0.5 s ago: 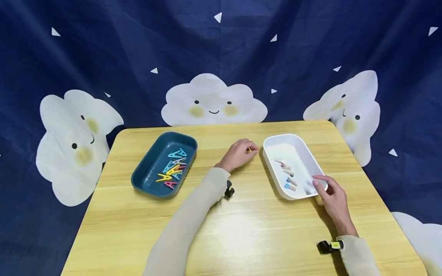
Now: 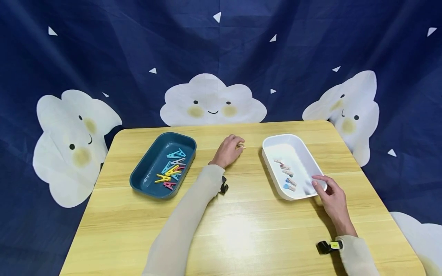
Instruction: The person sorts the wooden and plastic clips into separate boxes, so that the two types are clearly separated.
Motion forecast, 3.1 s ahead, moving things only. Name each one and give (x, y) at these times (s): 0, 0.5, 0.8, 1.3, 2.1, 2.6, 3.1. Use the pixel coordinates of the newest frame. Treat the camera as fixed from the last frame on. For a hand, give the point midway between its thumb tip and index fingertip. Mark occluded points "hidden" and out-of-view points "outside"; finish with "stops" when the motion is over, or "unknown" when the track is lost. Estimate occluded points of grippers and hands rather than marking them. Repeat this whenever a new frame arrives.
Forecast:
small wooden clip: (241, 145) (240, 148) (241, 147) (256, 137) (290, 153) (292, 163) (290, 163)
left hand: (243, 146) (241, 148) (241, 146) (259, 136) (294, 154) (293, 161) (291, 160)

